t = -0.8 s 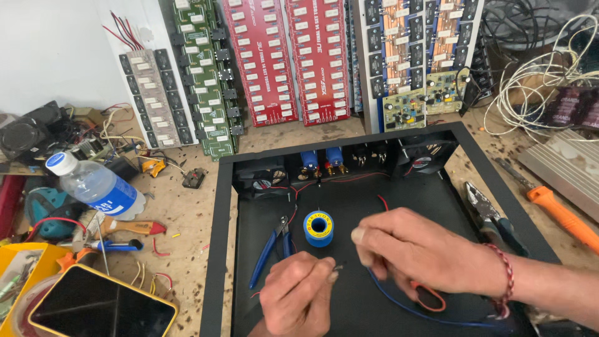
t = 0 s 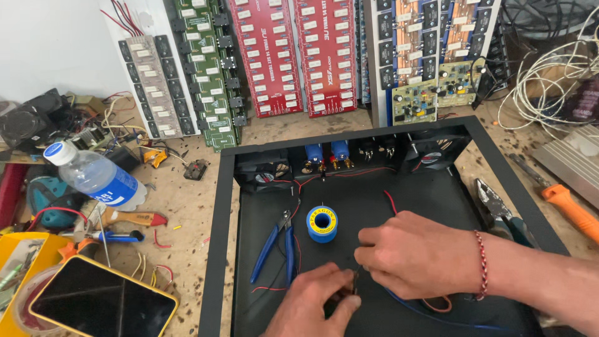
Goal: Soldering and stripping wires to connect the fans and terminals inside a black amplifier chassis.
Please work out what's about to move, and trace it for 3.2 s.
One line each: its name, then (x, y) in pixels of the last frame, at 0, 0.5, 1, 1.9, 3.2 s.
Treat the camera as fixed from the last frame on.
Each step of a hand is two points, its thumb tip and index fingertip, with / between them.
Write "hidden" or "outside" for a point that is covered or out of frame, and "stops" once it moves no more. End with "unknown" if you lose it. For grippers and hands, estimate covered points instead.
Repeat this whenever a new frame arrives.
blue solder spool with yellow label: (322, 226) (322, 226) (329, 220) (322, 270) hidden
black wire: (355, 282) (334, 268) (344, 290) stops
orange-handled soldering iron: (564, 203) (564, 203) (564, 203) (564, 203) (579, 206)
left hand: (355, 295)/(352, 294) (338, 294)/(330, 274) (335, 226)/(339, 199) (344, 257)/(352, 243) (284, 270)/(309, 256)
right hand: (371, 265)/(383, 263) (380, 248)/(375, 249) (372, 233)/(368, 214) (380, 238)/(382, 251) outside/(595, 214)

